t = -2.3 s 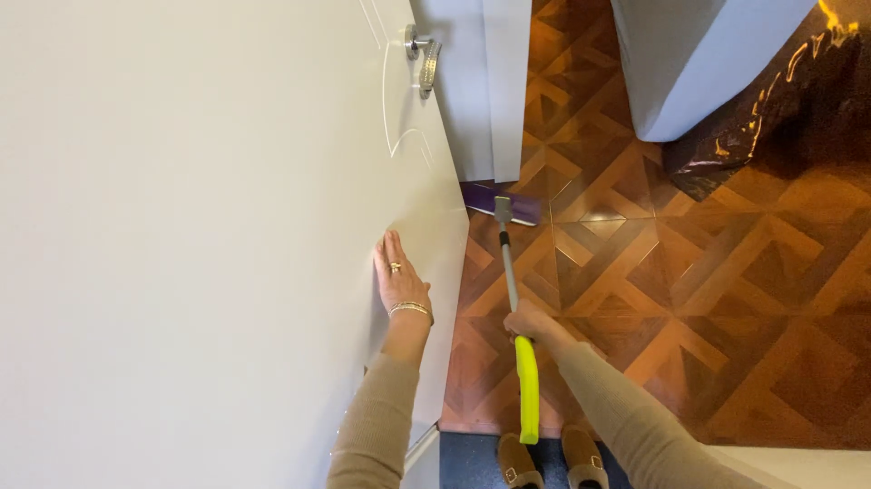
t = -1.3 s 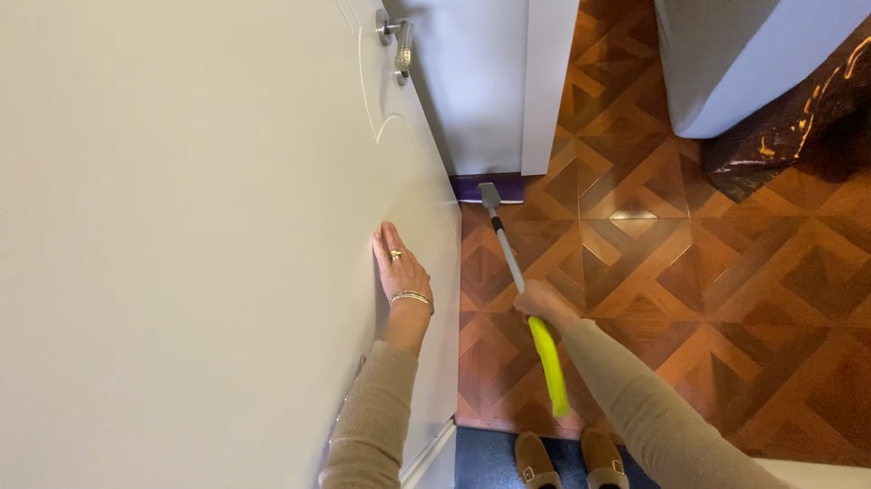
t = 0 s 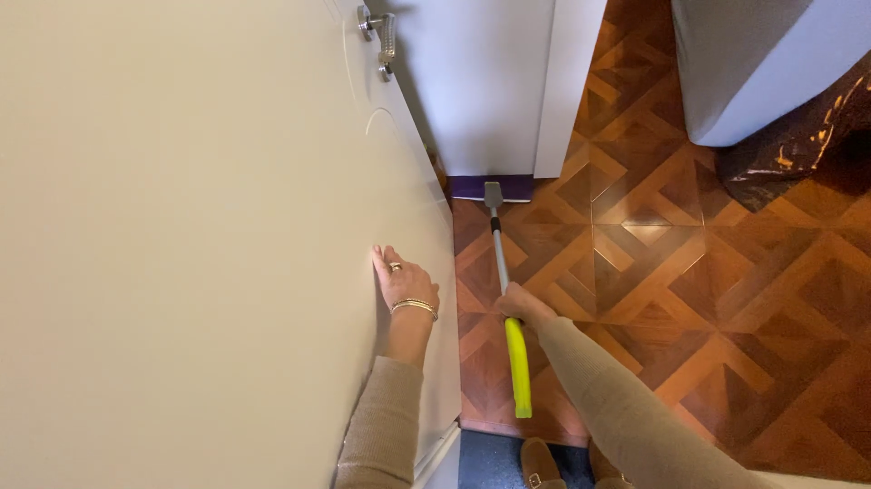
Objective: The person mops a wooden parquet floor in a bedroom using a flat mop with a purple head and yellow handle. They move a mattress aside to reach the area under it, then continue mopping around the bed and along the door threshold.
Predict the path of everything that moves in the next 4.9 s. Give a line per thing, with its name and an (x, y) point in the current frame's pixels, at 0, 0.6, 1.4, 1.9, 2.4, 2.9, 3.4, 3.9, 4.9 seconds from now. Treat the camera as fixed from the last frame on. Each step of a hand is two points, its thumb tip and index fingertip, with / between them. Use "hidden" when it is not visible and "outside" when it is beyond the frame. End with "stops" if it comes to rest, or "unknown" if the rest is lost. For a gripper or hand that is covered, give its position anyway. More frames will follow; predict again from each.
flat mop with purple head and yellow handle: (504, 278) (489, 286) (497, 279) (494, 291) (495, 322) (496, 400) (512, 402) (505, 292) outside
white door with metal handle: (259, 224) (257, 237) (259, 291) stops
left hand: (436, 287)/(406, 270) (450, 302)/(425, 298) (519, 392)/(506, 385) (530, 373)/(516, 390) (522, 396)/(520, 419) outside outside (541, 377)/(531, 379) outside
right hand: (498, 306)/(505, 295) (483, 320)/(492, 314) (495, 301)/(496, 304) (482, 322)/(493, 314) (488, 354)/(493, 349) (492, 430)/(489, 435) (497, 433)/(502, 435) (500, 321)/(507, 317) outside

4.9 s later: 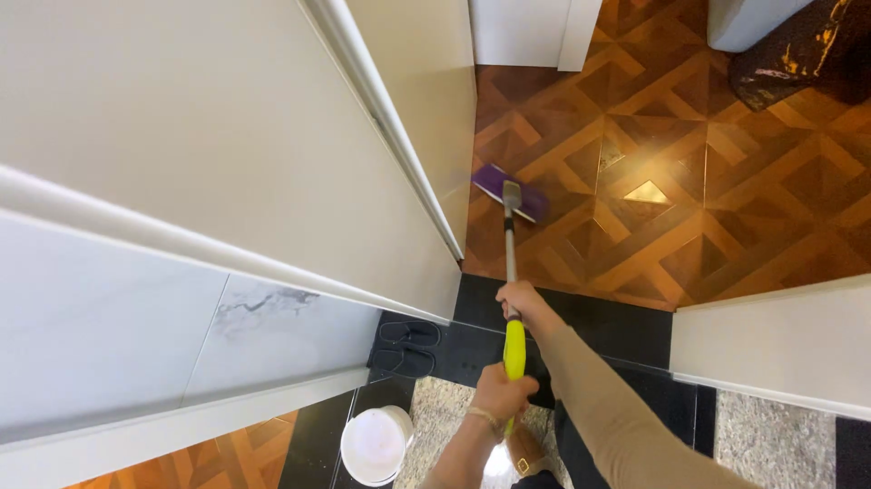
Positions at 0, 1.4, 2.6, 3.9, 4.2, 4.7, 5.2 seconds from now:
flat mop with purple head and yellow handle: (510, 272) (538, 169) (617, 194) (638, 303) (656, 215) (675, 192) (599, 268)
left hand: (531, 387)/(521, 384) (540, 208)/(534, 237) (632, 221)/(601, 246) (628, 347)/(615, 377) (652, 260)/(632, 270) (685, 246)/(652, 250) (577, 346)/(557, 358)
right hand: (497, 299)/(497, 296) (525, 196)/(531, 193) (594, 212)/(593, 218) (607, 314)/(608, 312) (631, 220)/(616, 224) (635, 201)/(631, 212) (566, 278)/(566, 283)

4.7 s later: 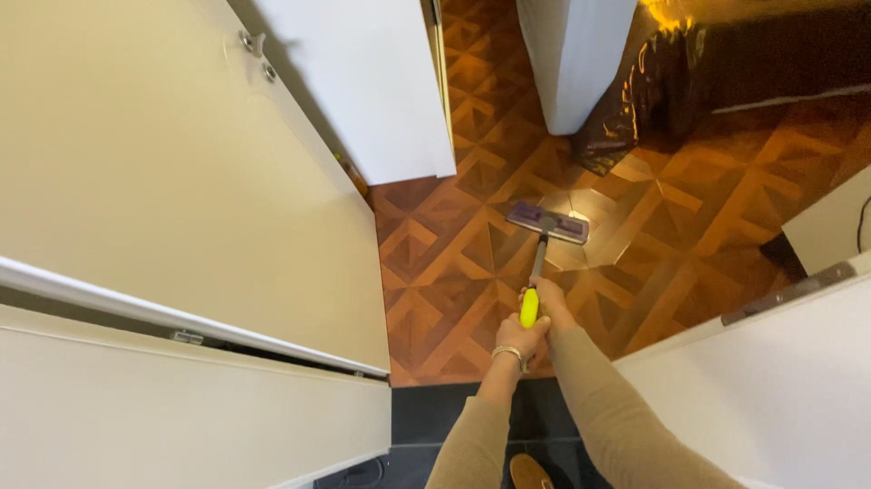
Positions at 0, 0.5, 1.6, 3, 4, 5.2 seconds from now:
flat mop with purple head and yellow handle: (536, 269) (487, 372) (546, 266) (452, 197) (404, 58) outside
left hand: (551, 322)/(531, 329) (477, 460)/(463, 479) (536, 343)/(526, 336) (413, 209)/(414, 203) (403, 26)/(378, 6) (388, 22)/(364, 19)
right hand: (511, 282)/(514, 290) (469, 375)/(471, 379) (524, 284)/(526, 289) (456, 205)/(454, 216) (405, 78)/(416, 79) (389, 27)/(397, 20)

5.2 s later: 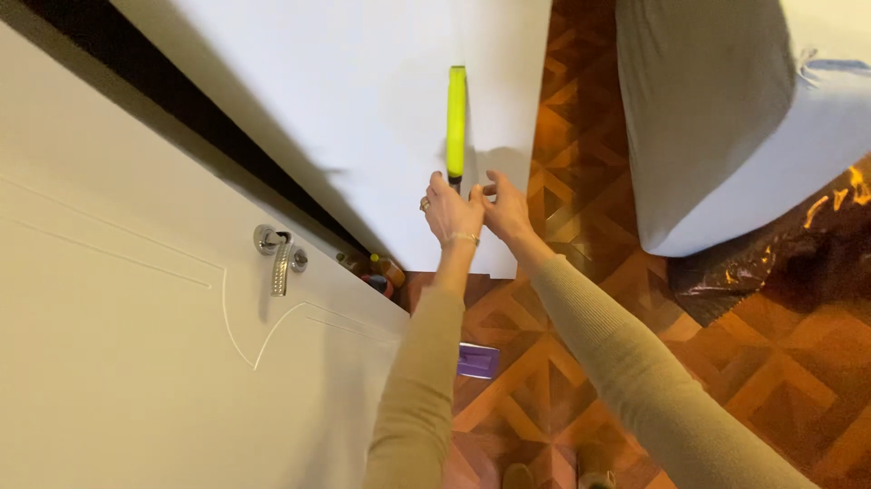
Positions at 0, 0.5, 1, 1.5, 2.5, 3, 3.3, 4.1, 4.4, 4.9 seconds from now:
flat mop with purple head and yellow handle: (456, 183) (434, 226) stops
mattress with light blue sheet: (742, 102) (742, 102) (727, 33) (739, 25) (609, 10) (632, 17) (638, 19) (604, 26) (604, 20) (574, 6)
left hand: (479, 189)/(444, 177) (650, 173)/(634, 175) (753, 147)/(702, 140) (716, 142)/(702, 146) (522, 98)/(516, 116) (536, 125)/(533, 143) (550, 137)/(549, 157) (533, 150)/(535, 168) (538, 152)/(541, 170) (515, 136)/(493, 129)
right hand: (478, 190)/(489, 172) (663, 147)/(668, 137) (814, 108)/(847, 115) (815, 119)/(843, 147) (647, 75)/(636, 112) (634, 59)/(670, 73) (637, 72)/(673, 82) (611, 74)/(647, 82) (613, 75)/(646, 86) (580, 58)/(606, 69)

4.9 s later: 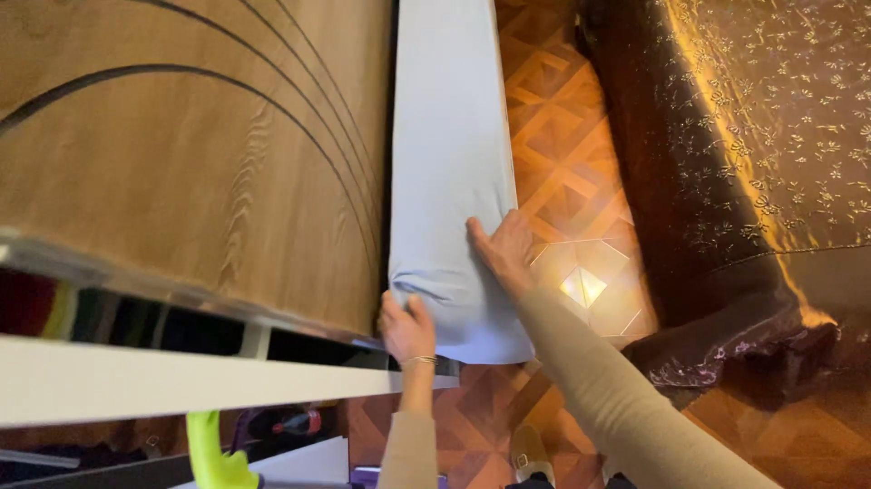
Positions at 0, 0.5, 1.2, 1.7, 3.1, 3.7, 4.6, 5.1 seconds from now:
flat mop with purple head and yellow handle: (259, 482) (259, 482) (259, 482) (324, 425) outside outside outside outside
mattress with light blue sheet: (453, 170) (470, 174) (498, 305) stops
left hand: (411, 301)/(388, 294) (451, 295)/(427, 278) (331, 390)/(329, 416) (301, 340)/(280, 340) outside outside outside outside
right hand: (470, 220)/(504, 224) (503, 266)/(538, 231) (469, 335)/(472, 316) (374, 414)/(376, 392) outside outside outside outside

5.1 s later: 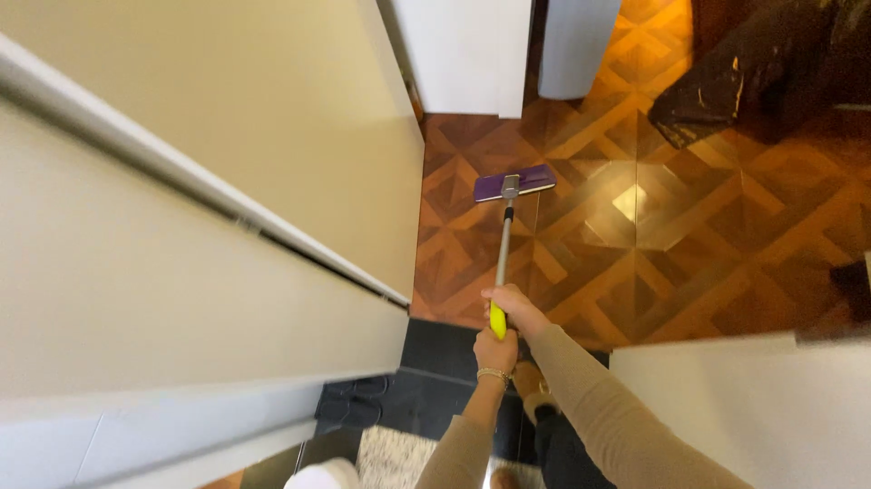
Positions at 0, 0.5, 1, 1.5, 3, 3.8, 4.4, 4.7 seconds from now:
flat mop with purple head and yellow handle: (502, 265) (501, 198) (452, 276) (440, 315) (421, 374) (429, 426) (418, 459) (447, 460)
left hand: (510, 333)/(503, 335) (512, 251)/(502, 257) (475, 345)/(465, 361) (457, 400)/(449, 412) outside outside outside outside
right hand: (479, 293)/(484, 301) (488, 214)/(491, 226) (439, 309)/(446, 309) (426, 348)/(428, 349) (410, 404)/(424, 391) (413, 450)/(415, 452) (400, 484)/(400, 479) (430, 477)/(431, 476)

